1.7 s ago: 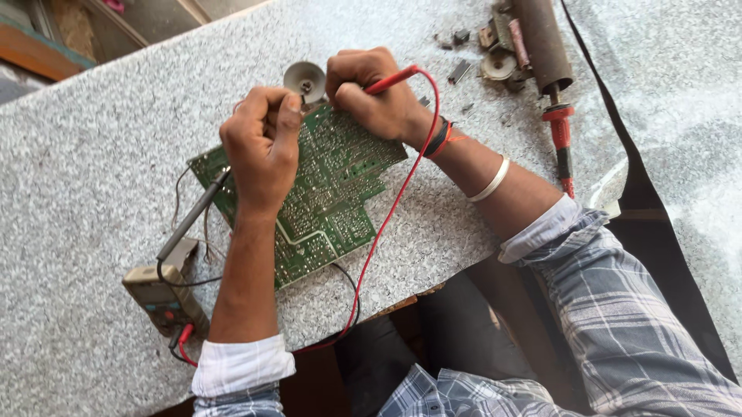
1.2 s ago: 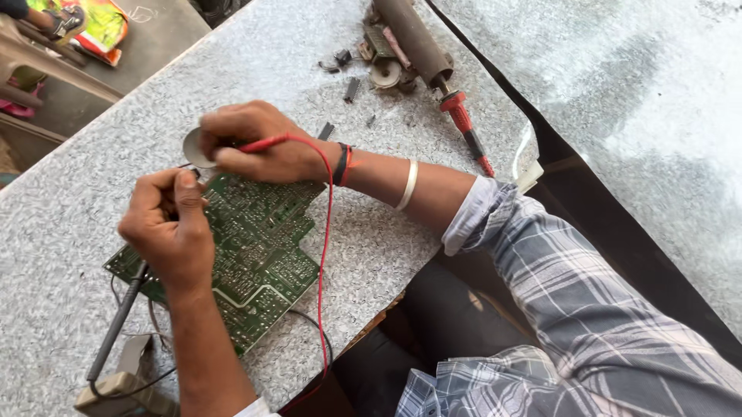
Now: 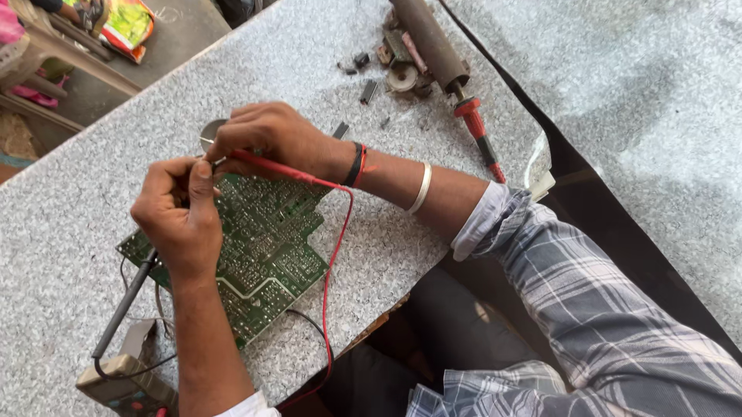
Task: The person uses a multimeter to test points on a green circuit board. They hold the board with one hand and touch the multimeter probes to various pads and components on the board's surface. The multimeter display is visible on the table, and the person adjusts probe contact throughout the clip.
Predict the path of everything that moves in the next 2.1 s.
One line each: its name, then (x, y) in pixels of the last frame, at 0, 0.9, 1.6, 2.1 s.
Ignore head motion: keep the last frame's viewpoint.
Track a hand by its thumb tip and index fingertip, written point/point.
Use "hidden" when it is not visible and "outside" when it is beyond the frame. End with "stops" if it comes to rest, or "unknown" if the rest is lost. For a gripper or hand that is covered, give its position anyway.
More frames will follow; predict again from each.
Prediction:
red multimeter probe: (267, 166) (275, 145) stops
right hand: (219, 178)/(219, 161) (225, 166)/(224, 159) (224, 160)/(219, 149) (229, 152)/(222, 146)

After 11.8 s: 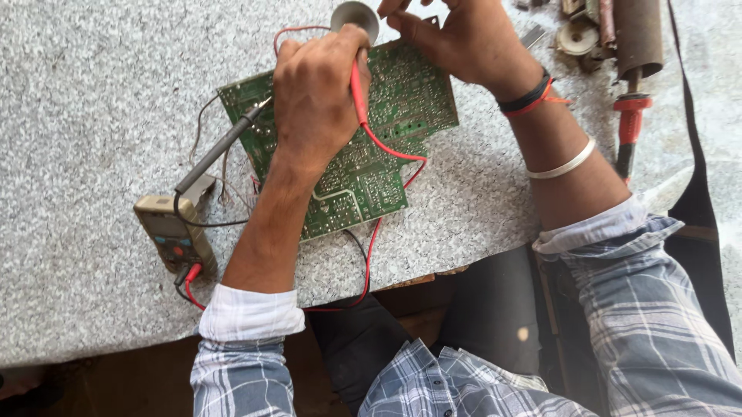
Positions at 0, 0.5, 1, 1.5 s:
small black electronic component: hidden (394, 23) (378, 42) (378, 39)

